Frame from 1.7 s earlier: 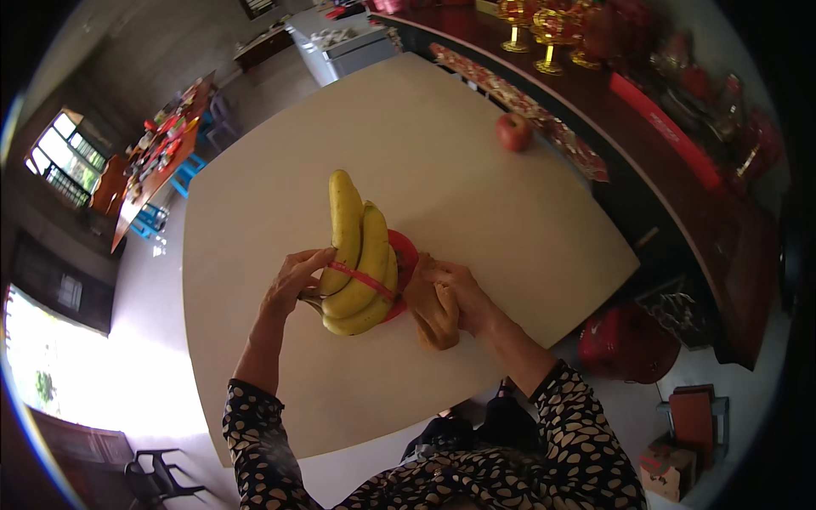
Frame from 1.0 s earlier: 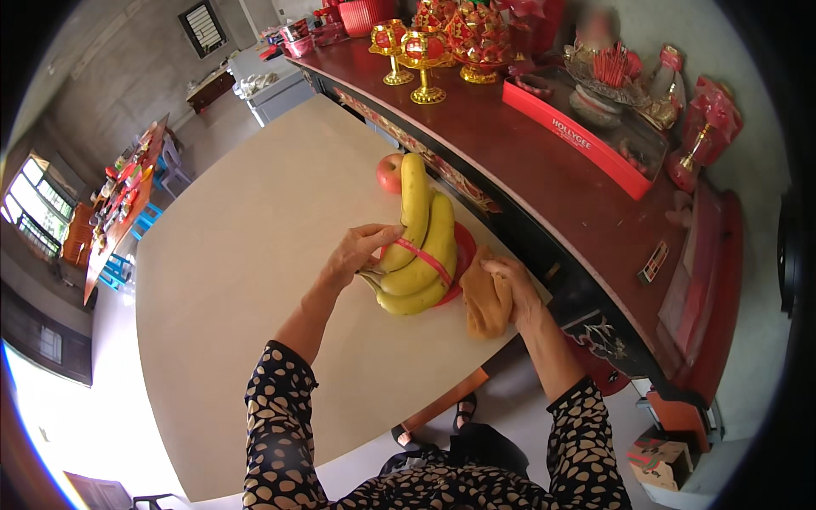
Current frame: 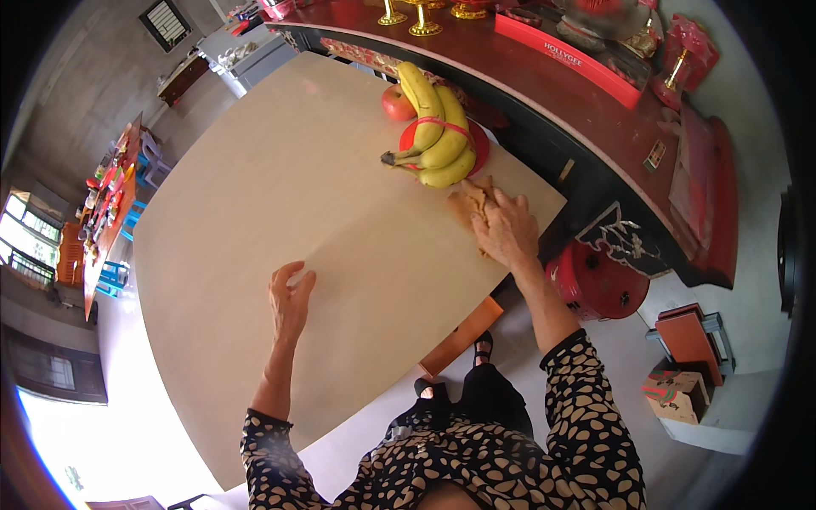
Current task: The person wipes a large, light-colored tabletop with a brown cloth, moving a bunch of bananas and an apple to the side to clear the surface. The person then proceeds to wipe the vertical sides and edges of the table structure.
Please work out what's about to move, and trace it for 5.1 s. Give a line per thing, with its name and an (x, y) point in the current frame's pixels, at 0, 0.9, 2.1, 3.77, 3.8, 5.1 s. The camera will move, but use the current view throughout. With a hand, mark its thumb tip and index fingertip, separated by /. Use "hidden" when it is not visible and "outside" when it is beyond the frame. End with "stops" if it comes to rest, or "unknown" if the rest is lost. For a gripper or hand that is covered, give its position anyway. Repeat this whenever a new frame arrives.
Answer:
brown cloth: (476, 212) (498, 223) (389, 271) (363, 322) (362, 318) (344, 309)
left hand: (312, 274)/(303, 264) (306, 313)/(287, 290) (315, 298)/(296, 284) (304, 326)/(296, 310) (301, 327)/(293, 310) (311, 398)/(286, 385)
right hand: (477, 218)/(489, 208) (498, 211)/(503, 209) (393, 242)/(386, 242) (366, 246)/(360, 249) (364, 237)/(359, 241) (329, 336)/(306, 302)

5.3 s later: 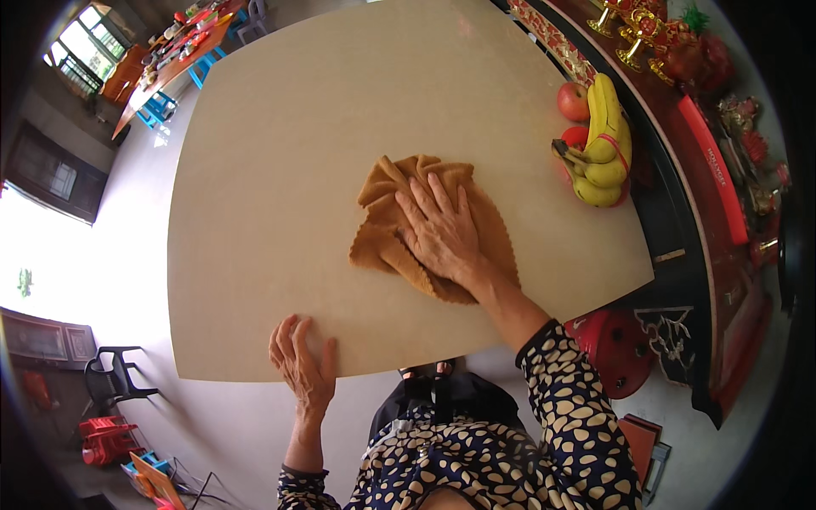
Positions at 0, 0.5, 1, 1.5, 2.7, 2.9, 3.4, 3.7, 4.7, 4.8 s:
brown cloth: (431, 227) (441, 151) (426, 301) (509, 208) (429, 179) (405, 252) (549, 263) (601, 255) (429, 290) (392, 309)
left hand: (327, 341)/(307, 321) (329, 340)/(308, 320) (327, 341)/(308, 315) (324, 348)/(305, 317) (326, 348)/(306, 320) (323, 342)/(306, 315) (313, 340)/(298, 311) (312, 346)/(294, 315) (319, 349)/(307, 328) (299, 352)/(288, 334)
right hand: (405, 229)/(405, 192) (401, 169)/(412, 127) (419, 327)/(421, 307) (497, 209)/(503, 189) (405, 183)/(407, 166) (384, 264)/(389, 248) (542, 274)/(552, 252) (600, 247)/(611, 232) (416, 314)/(421, 292) (390, 339)/(389, 319)

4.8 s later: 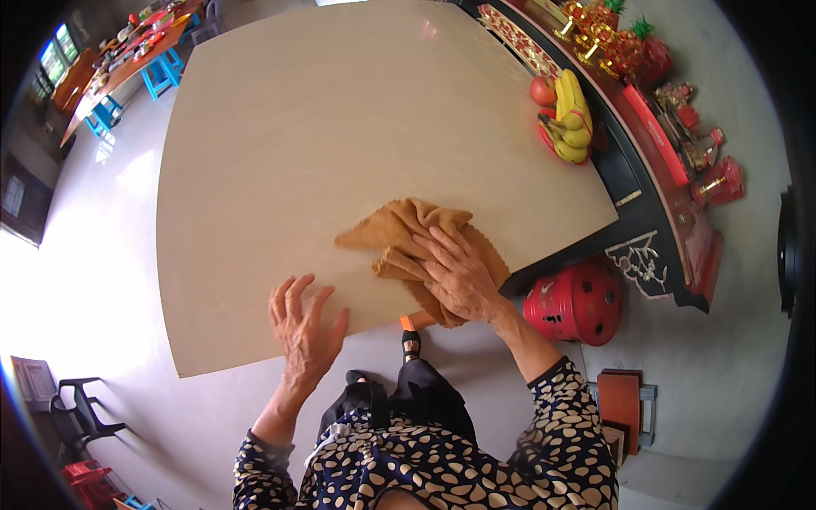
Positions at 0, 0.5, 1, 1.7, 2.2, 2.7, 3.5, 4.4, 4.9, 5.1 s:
brown cloth: (427, 254) (424, 166) (401, 118) (384, 243) (341, 135) (278, 141) (282, 357) (396, 152) (329, 97) (279, 101)
left hand: (336, 313)/(329, 290) (303, 316)/(292, 299) (302, 325)/(286, 308) (308, 318)/(291, 302) (308, 325)/(298, 318) (313, 326)/(301, 318) (400, 393)/(387, 390) (282, 322)/(271, 314) (297, 336)/(277, 324) (300, 337)/(279, 327)
right hand: (428, 284)/(425, 264) (424, 168)/(417, 150) (386, 120)/(384, 105) (394, 264)/(379, 249) (331, 135)/(324, 120) (262, 144)/(259, 129) (296, 377)/(280, 375) (378, 149)/(382, 129) (306, 94)/(315, 83) (259, 108)/(261, 94)

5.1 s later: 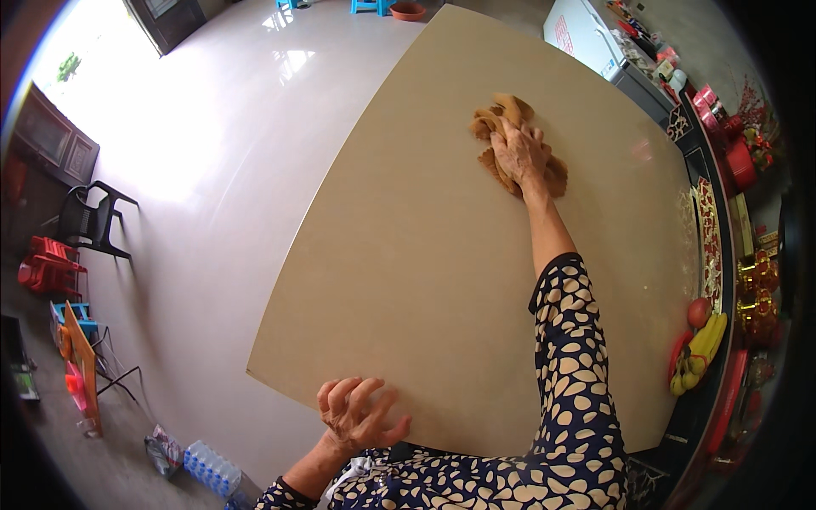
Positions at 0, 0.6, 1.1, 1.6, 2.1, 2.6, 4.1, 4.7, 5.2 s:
brown cloth: (516, 145) (442, 210) (426, 332) (456, 432) (471, 389) (550, 373) (639, 334) (654, 285) (609, 235)
left hand: (403, 412)/(392, 395) (399, 405)/(391, 388) (413, 406)/(380, 365) (403, 398)/(379, 359) (418, 376)/(410, 351) (404, 381)/(398, 354) (390, 404)/(400, 379) (390, 418)/(391, 388) (402, 415)/(406, 385)
right hand: (495, 136)/(502, 120) (422, 222)/(409, 195) (409, 352)/(390, 327) (447, 451)/(436, 442) (434, 388)/(433, 362) (540, 356)/(549, 337) (647, 307)/(653, 303) (655, 261)/(659, 250) (596, 219)/(599, 198)

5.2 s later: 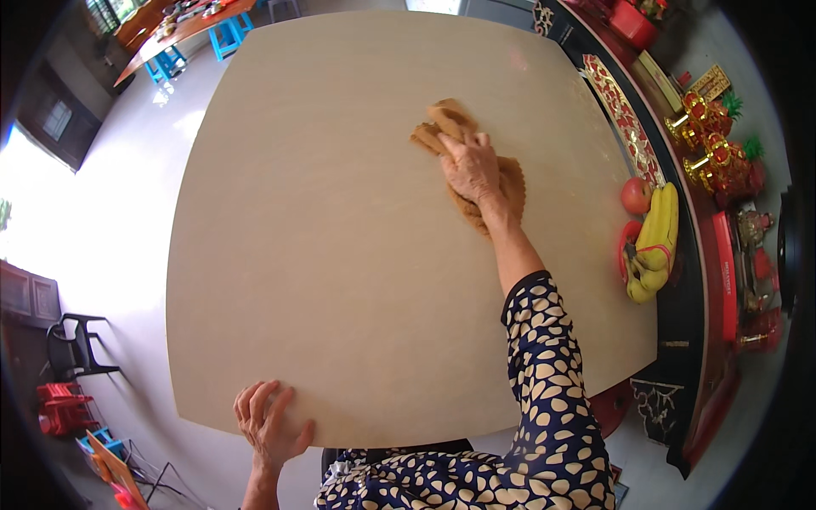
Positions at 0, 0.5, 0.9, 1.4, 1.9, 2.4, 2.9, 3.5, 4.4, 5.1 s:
brown cloth: (471, 166) (378, 285) (323, 185) (226, 228) (204, 377) (250, 398) (242, 286) (242, 228) (219, 287) (250, 186)
left hand: (305, 422)/(289, 395) (315, 417)/(293, 392) (321, 421)/(300, 401) (337, 436)/(319, 408) (288, 469)/(274, 460) (209, 428)/(193, 418) (221, 388)/(188, 358) (227, 401)/(197, 355) (185, 377)/(189, 359) (190, 329)/(197, 313)
right hand: (446, 157)/(441, 134) (369, 315)/(337, 296) (300, 197)/(283, 174) (212, 245)/(192, 229) (200, 388)/(180, 389) (255, 416)/(230, 407) (224, 281)/(206, 262) (221, 227)/(213, 205) (207, 278)/(201, 252) (235, 168)/(237, 148)

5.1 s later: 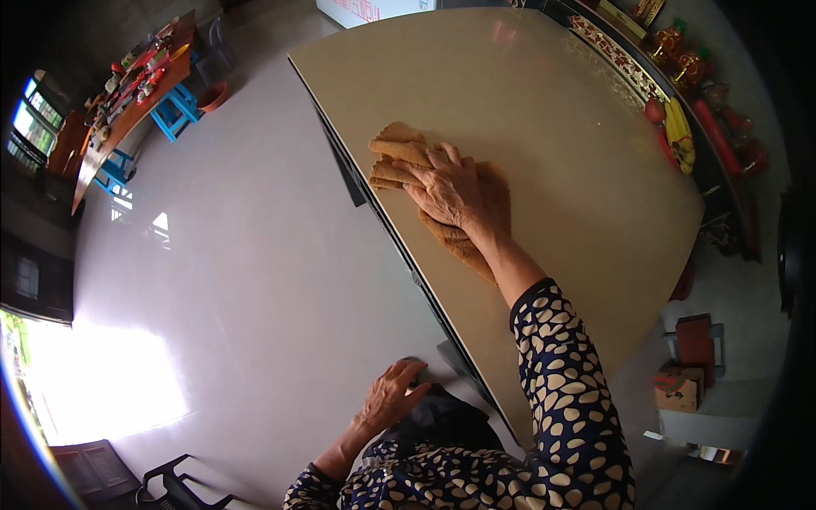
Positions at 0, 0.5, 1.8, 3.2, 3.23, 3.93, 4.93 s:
brown cloth: (444, 195) (415, 221) (517, 185) (530, 181) (533, 181) (559, 140) (464, 195)
left hand: (427, 386)/(425, 365) (423, 352)/(422, 331) (406, 162)/(392, 135) (403, 174)/(398, 152) (403, 175)/(398, 152) (398, 184)/(393, 162) (413, 162)/(399, 146)
right hand: (411, 185)/(398, 163) (385, 236)/(371, 220) (517, 151)/(530, 135) (522, 155)/(527, 136) (525, 153)/(530, 136) (546, 118)/(549, 102) (442, 181)/(434, 153)

